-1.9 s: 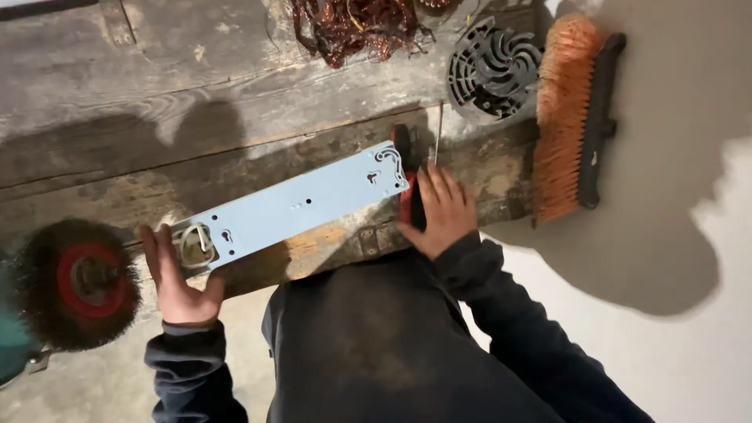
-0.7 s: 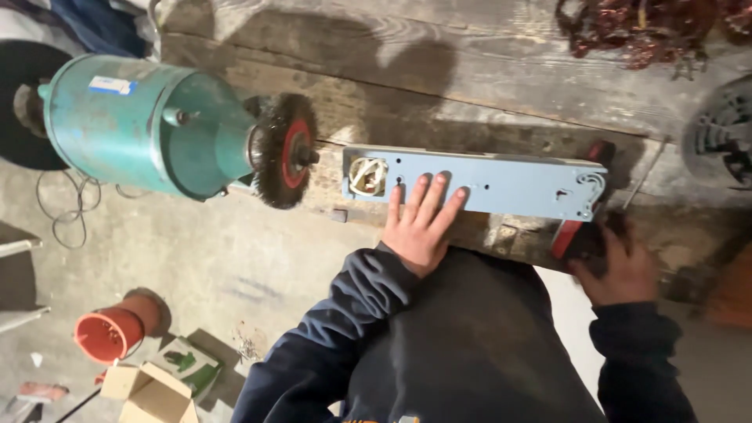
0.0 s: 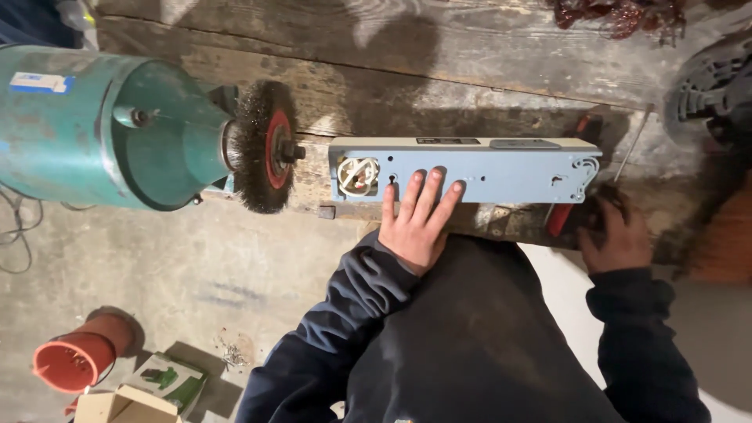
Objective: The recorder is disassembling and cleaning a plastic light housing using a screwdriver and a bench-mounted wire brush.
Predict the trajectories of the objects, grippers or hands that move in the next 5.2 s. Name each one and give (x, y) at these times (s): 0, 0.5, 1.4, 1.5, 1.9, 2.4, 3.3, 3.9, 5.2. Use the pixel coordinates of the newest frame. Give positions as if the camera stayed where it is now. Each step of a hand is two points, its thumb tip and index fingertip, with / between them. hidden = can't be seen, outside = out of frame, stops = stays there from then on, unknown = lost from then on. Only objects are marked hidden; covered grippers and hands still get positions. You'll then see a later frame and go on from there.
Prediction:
long blue and cream plastic light housing: (464, 172) (464, 169) (457, 166) (459, 166) (462, 165) (448, 159) (450, 166) (453, 162) (468, 162)
long screwdriver with black and orange handle: (616, 179) (616, 179) (622, 179) (622, 180) (621, 180) (713, 199) (698, 251) (701, 230) (682, 215)
left hand: (442, 223)/(457, 184) (445, 234)/(462, 184) (449, 225)/(462, 178) (449, 225)/(462, 180) (449, 218)/(466, 181) (451, 223)/(460, 173) (452, 230)/(458, 180) (450, 230)/(460, 176) (459, 192)/(474, 128)
right hand: (581, 230)/(599, 195) (583, 227)/(598, 191) (591, 221)/(612, 195) (593, 218)/(611, 196) (590, 215)/(608, 196) (725, 248)/outside outside (744, 265)/outside (701, 240)/(722, 231)

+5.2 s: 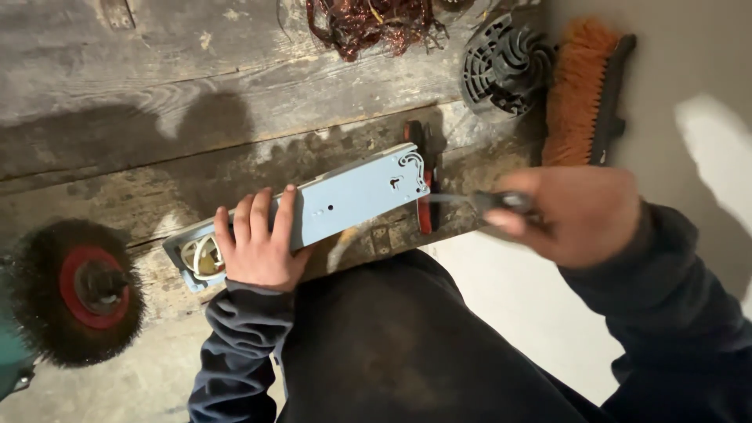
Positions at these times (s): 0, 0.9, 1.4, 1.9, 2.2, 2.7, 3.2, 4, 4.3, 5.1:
long screwdriver with black and orange handle: (476, 201) (438, 149) (436, 162) (432, 165) (434, 171) (447, 164) (504, 207) (505, 198) (497, 212) (470, 213)
small curved plastic hook: (417, 166) (411, 169) (429, 178) (425, 195) (433, 206) (424, 183) (421, 168) stops
left hand: (311, 241)/(288, 186) (308, 241)/(286, 188) (306, 235)/(287, 192) (288, 245)/(289, 225) (291, 250)/(291, 230) (294, 236)/(292, 208) (309, 238)/(295, 190) (307, 243)/(294, 190) (311, 241)/(286, 183) (315, 238)/(287, 186)
right hand: (489, 222)/(503, 206) (413, 164)/(420, 157) (439, 177)/(440, 182) (436, 198)/(440, 182) (444, 204)/(443, 192) (442, 182)/(449, 165) (567, 204)/(558, 209) (566, 199)/(546, 174) (488, 210)/(511, 202) (502, 228)/(476, 201)

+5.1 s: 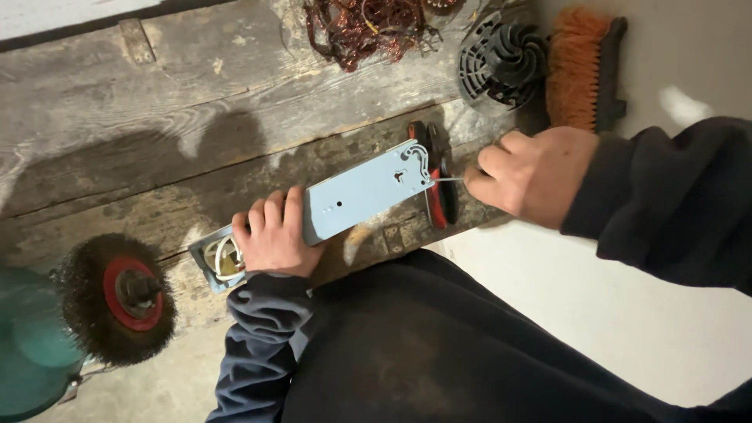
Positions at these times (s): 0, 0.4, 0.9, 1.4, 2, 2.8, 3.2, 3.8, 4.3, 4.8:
long screwdriver with black and orange handle: (466, 180) (466, 169) (461, 175) (473, 167) (463, 168) (467, 172) (464, 169) (458, 171) (452, 176) (470, 180)
left hand: (328, 232)/(297, 185) (322, 237)/(296, 186) (309, 233)/(298, 182) (318, 238)/(297, 180) (315, 232)/(291, 179) (317, 231)/(293, 178) (318, 229)/(291, 178) (324, 231)/(295, 179) (329, 236)/(296, 173) (428, 184)/(445, 175)
right hand: (498, 189)/(471, 168) (493, 171)/(481, 166) (500, 173)/(467, 161) (488, 186)/(512, 176) (473, 182)/(474, 156) (497, 179)/(475, 171) (488, 171)/(509, 149) (503, 170)/(469, 164) (484, 170)/(445, 163) (478, 205)/(452, 200)

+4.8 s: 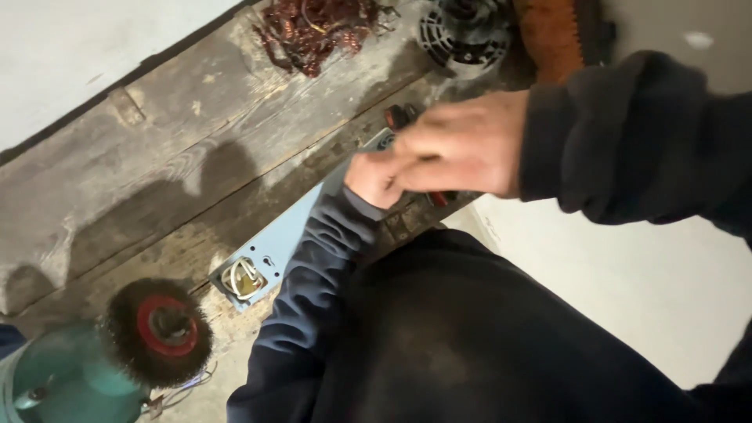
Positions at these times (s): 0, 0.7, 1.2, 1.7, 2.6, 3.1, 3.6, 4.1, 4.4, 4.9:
long blue and cream plastic light housing: (315, 219) (316, 220) (312, 219) (328, 211) (305, 225) (305, 225) (305, 225) (305, 225) (305, 225) (313, 227)
long screwdriver with black and orange handle: (427, 164) (496, 152) (515, 144) (503, 167) (442, 218) (439, 223) (436, 228) (486, 246) (502, 244) (476, 180)
left hand: (415, 170)/(429, 157) (408, 176)/(410, 164) (409, 179)/(419, 154) (394, 195)/(394, 154) (332, 301)/(334, 291) (361, 272)/(363, 266) (380, 272)/(380, 268) (442, 224)/(435, 224) (438, 158)/(435, 156) (332, 235)/(310, 200)
right hand: (448, 185)/(418, 186) (483, 159)/(491, 151) (532, 148)/(538, 145) (538, 159)/(527, 168) (472, 181)/(471, 181) (474, 188)/(472, 184) (464, 195)/(464, 190) (497, 217)/(491, 221) (508, 223)/(501, 226) (493, 193)/(494, 185)

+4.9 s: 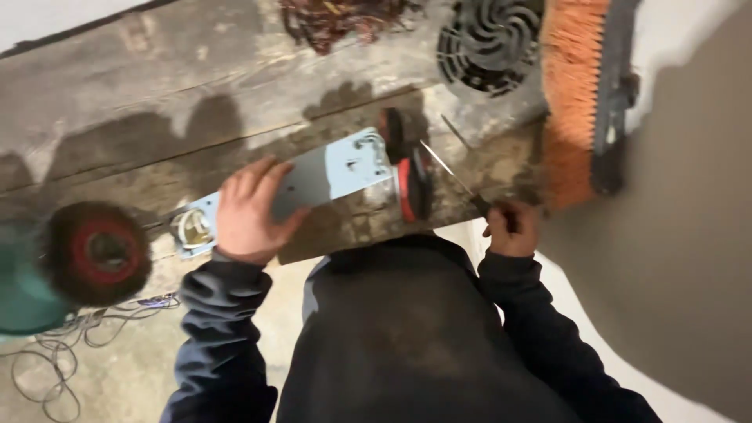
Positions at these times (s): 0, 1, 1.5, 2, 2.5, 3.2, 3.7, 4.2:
long screwdriver with black and orange handle: (472, 195) (412, 120) (412, 120) (412, 120) (412, 120) (412, 120) (450, 151) (384, 175)
small curved plastic hook: (376, 147) (391, 147) (397, 153) (457, 170) (496, 151) (478, 148) stops
left hand: (298, 205)/(283, 163) (293, 220)/(275, 161) (293, 219)/(277, 163) (292, 224)/(285, 165) (292, 224)/(288, 170) (294, 228)/(288, 174) (314, 209)/(302, 152) (315, 208)/(305, 155)
right hand: (495, 213)/(502, 205) (397, 130)/(413, 138) (403, 139)/(417, 145) (471, 165)/(480, 164) (506, 142)/(518, 143) (453, 200)/(468, 183) (485, 211)/(519, 194) (428, 228)/(459, 213)

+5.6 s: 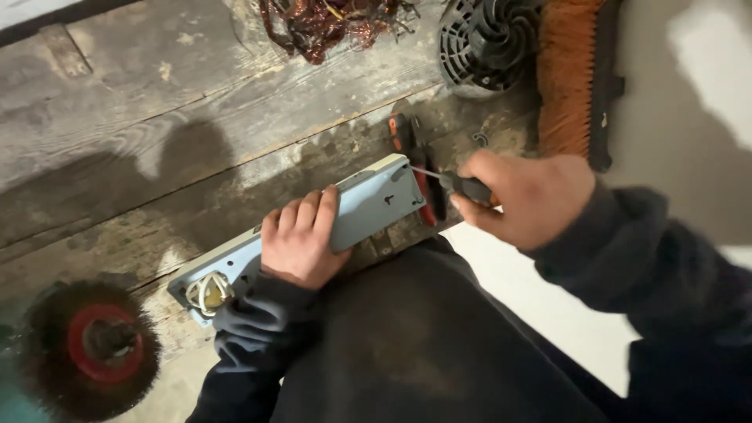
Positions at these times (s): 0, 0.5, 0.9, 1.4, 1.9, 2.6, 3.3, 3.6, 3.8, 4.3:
long blue and cream plastic light housing: (301, 239) (300, 242) (302, 241) (305, 236) (317, 233) stops
long screwdriver with black and orange handle: (449, 179) (454, 167) (441, 156) (445, 163) (443, 158) (469, 136) (466, 138) (485, 129) stops
left hand: (343, 237)/(330, 185) (346, 243)/(330, 188) (345, 250)/(330, 186) (348, 248)/(333, 184) (351, 252)/(335, 190) (358, 250)/(343, 185) (360, 227)/(362, 188) stops
right hand: (455, 195)/(471, 176) (464, 188)/(479, 156) (471, 143)/(439, 134) (477, 166)/(445, 164) (473, 158)/(448, 152) (480, 148)/(471, 107) (492, 150)/(478, 129) (514, 149)/(488, 122) (522, 138)/(501, 130) (519, 134)/(492, 113)

